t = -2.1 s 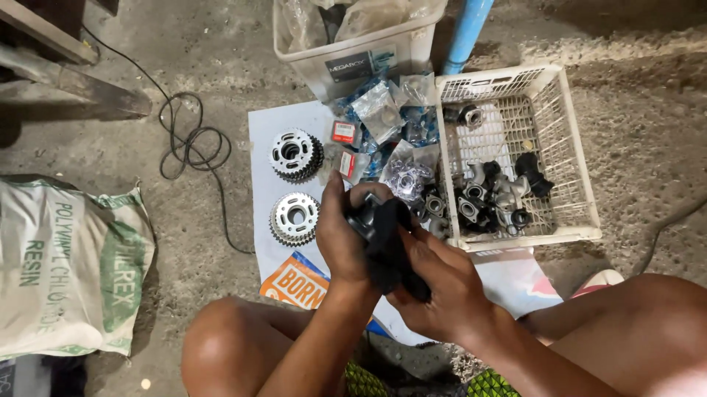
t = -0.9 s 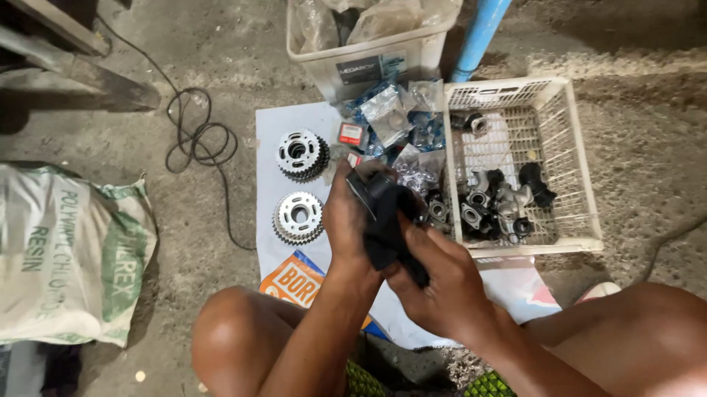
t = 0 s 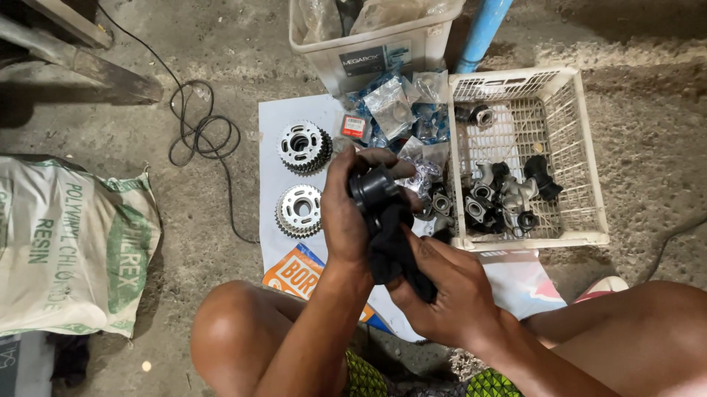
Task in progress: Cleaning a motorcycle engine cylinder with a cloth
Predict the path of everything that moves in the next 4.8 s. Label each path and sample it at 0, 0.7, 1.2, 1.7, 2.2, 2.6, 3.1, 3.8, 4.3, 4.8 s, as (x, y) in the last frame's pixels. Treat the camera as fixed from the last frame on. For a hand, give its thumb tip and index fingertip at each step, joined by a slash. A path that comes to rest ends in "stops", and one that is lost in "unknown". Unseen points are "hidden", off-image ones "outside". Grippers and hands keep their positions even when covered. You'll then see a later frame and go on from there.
black cloth: (394, 251) (390, 253) (421, 250) (453, 236) (404, 221) (452, 217) (408, 255) (389, 256) (505, 210) (421, 230)
black intake manifold with shiny metal flange: (373, 190) (383, 203) (374, 193) (425, 207) (394, 182) (411, 189) (377, 176) (367, 180) (394, 189) (400, 174)
left hand: (343, 151)/(386, 158) (370, 175)/(390, 170) (349, 164)/(375, 155) (436, 191)/(442, 201) (365, 157)/(389, 179) (390, 149)/(420, 182) (342, 147)/(386, 144) (317, 146)/(370, 155) (364, 148)/(392, 153) (373, 161)/(396, 158)
right hand: (394, 276)/(388, 225) (389, 270)/(387, 236) (411, 265)/(413, 232) (465, 234)/(450, 220) (402, 255)/(412, 242) (435, 247)/(440, 238) (420, 286)/(408, 239) (409, 280)/(397, 235) (507, 237)/(519, 225) (447, 271)/(426, 204)

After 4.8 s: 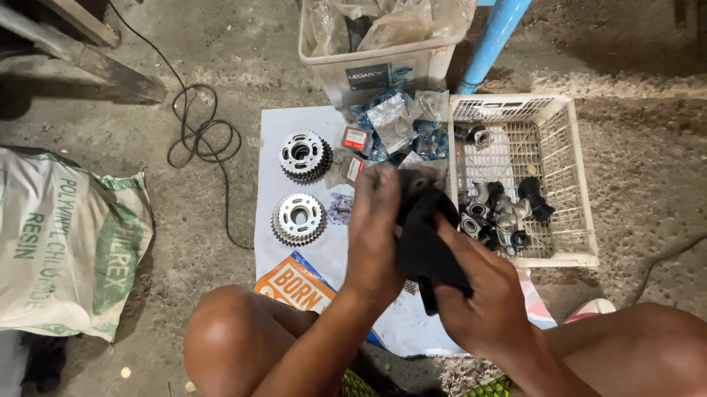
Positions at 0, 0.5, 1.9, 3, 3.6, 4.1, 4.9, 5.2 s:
black cloth: (426, 245) (456, 274) (463, 257) (482, 258) (497, 244) (496, 250) (465, 250) (450, 253)
black intake manifold with shiny metal flange: (410, 190) (442, 216) (488, 181) (543, 197) (593, 202) (602, 207) (528, 213) (536, 209)
left hand: (386, 176)/(406, 175) (448, 229)/(426, 199) (404, 182)/(411, 158) (460, 227)/(431, 177) (462, 240)/(449, 189) (471, 242)/(456, 194) (418, 216)/(410, 189) (412, 229)/(406, 214)
right hand: (450, 286)/(432, 220) (460, 291)/(450, 296) (453, 257)/(435, 221) (487, 257)/(469, 218) (471, 258)/(484, 228) (476, 252)/(482, 223) (510, 214)/(516, 220) (460, 215)/(470, 217)

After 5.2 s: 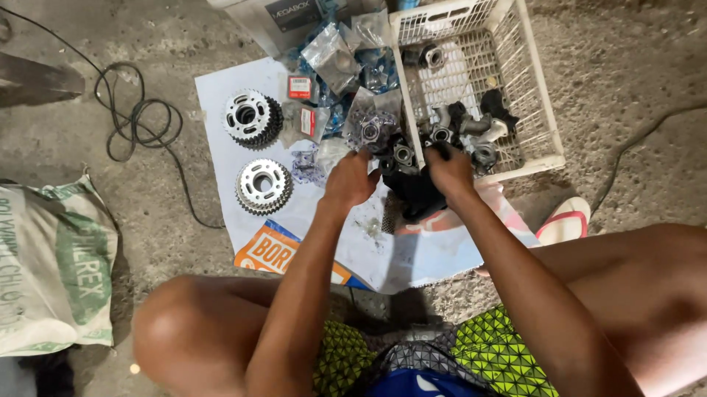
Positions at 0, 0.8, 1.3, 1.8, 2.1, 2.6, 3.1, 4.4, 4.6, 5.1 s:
black cloth: (420, 190) (394, 188) (403, 177) (423, 132) (441, 160) (437, 180) (419, 202) (380, 224) (396, 211) (420, 212)
black intake manifold with dull gray flange: (401, 154) (369, 144) (378, 147) (366, 120) (351, 154) (364, 200) (367, 212) hidden hidden (337, 200)
left hand: (376, 173)/(368, 159) (375, 158)/(357, 154) (391, 156)/(371, 147) (358, 127)/(367, 103) (370, 177)/(358, 107) (380, 222)/(381, 157) (379, 231)/(390, 179) (346, 184)/(394, 188) (350, 180)/(388, 182) (310, 150)/(344, 192)
right hand: (422, 148)/(434, 148) (378, 150)/(393, 142) (412, 117)/(420, 129) (436, 104)/(442, 88) (481, 117)/(494, 136) (520, 167)/(435, 100) (437, 240)/(412, 194) (432, 192)/(404, 188) (476, 161)/(448, 156) (486, 158)/(463, 167)

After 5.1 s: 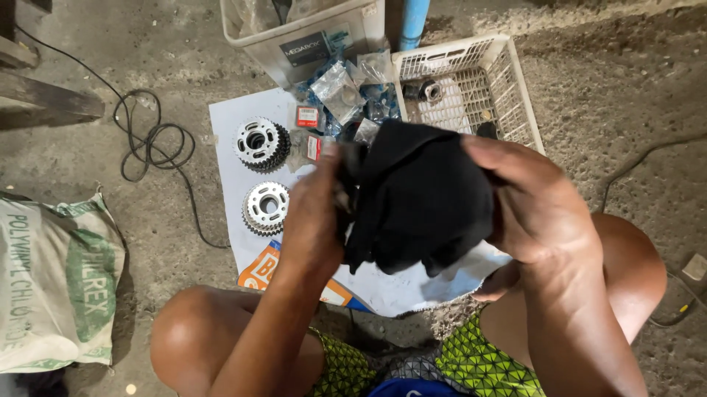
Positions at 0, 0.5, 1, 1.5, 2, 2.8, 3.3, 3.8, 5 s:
black cloth: (420, 198) (432, 156) (413, 192) (418, 191) (425, 194) (425, 215) (408, 174) (429, 176) (453, 204)
black intake manifold with dull gray flange: (348, 182) (381, 183) (377, 200) (387, 210) (384, 214) (405, 202) (383, 191) (390, 190) (505, 149)
left hand: (323, 147)/(351, 188) (369, 198)/(383, 165) (385, 210)/(394, 178) (401, 237)/(395, 177) (390, 212)/(410, 209) (406, 248)/(404, 168) (399, 233)/(378, 155) (388, 237)/(372, 158) (381, 214)/(382, 219)
right hand: (477, 151)/(458, 158) (445, 218)/(430, 201) (416, 207)/(442, 163) (434, 194)/(425, 159) (411, 213)/(442, 186) (448, 175)/(421, 153) (425, 195)/(411, 171) (440, 194)/(432, 164) (530, 161)/(507, 148)

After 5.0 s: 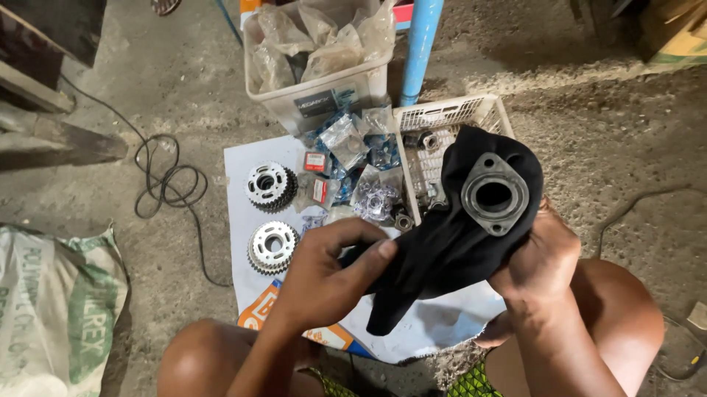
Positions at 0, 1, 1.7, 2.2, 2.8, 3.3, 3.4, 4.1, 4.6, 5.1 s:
black cloth: (451, 243) (432, 247) (400, 250) (415, 276) (386, 258) (427, 239) (428, 236) (417, 263) (414, 249) (411, 249)
black intake manifold with dull gray flange: (494, 195) (474, 206) (426, 239) (442, 255) (404, 233) (395, 226) (394, 221) (418, 233) (414, 217) (406, 219)
left hand: (387, 250)/(387, 255) (362, 250)/(375, 247) (393, 247)/(382, 226) (390, 255)/(395, 246) (372, 238)/(373, 232) (359, 229)/(365, 218) (354, 224)/(365, 213) (390, 260)/(389, 253) (390, 255)/(390, 244) (408, 261)/(395, 250)
right hand: (516, 205)/(495, 194) (500, 203)/(473, 189) (442, 226)/(408, 224) (447, 218)/(440, 251) (439, 248)/(420, 220) (509, 209)/(483, 192) (489, 245)/(510, 215) (456, 227)/(454, 228) (453, 220)/(448, 211) (440, 241)/(439, 205)

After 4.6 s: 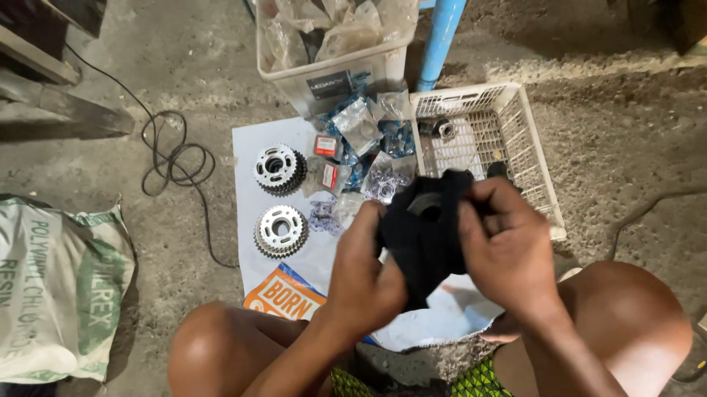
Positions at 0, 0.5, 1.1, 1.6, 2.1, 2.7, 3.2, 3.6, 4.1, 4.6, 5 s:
black cloth: (424, 240) (422, 240) (436, 245) (441, 256) (431, 251) (448, 238) (447, 223) (428, 234) (426, 233) (432, 247) (425, 250)
black intake manifold with dull gray flange: (426, 207) (419, 210) (434, 217) (440, 227) (430, 221) (452, 207) (452, 193) (424, 203) (417, 201) (420, 211) hidden
left hand: (400, 245)/(401, 234) (418, 252)/(406, 240) (420, 259)/(411, 247) (417, 271)/(412, 254) (405, 248)/(404, 250) (423, 268)/(420, 235) (419, 239)/(415, 202) (410, 231)/(421, 197) (405, 233)/(415, 210) (415, 235)/(406, 229) (408, 240)/(412, 231)
right hand: (466, 213)/(461, 203) (452, 234)/(453, 196) (467, 220)/(460, 198) (481, 205)/(474, 202) (466, 221)/(465, 202) (508, 200)/(507, 188) (511, 193)/(506, 189) (468, 215)/(466, 200) (460, 236)/(456, 189) (441, 223)/(452, 221) (445, 231)/(453, 225)

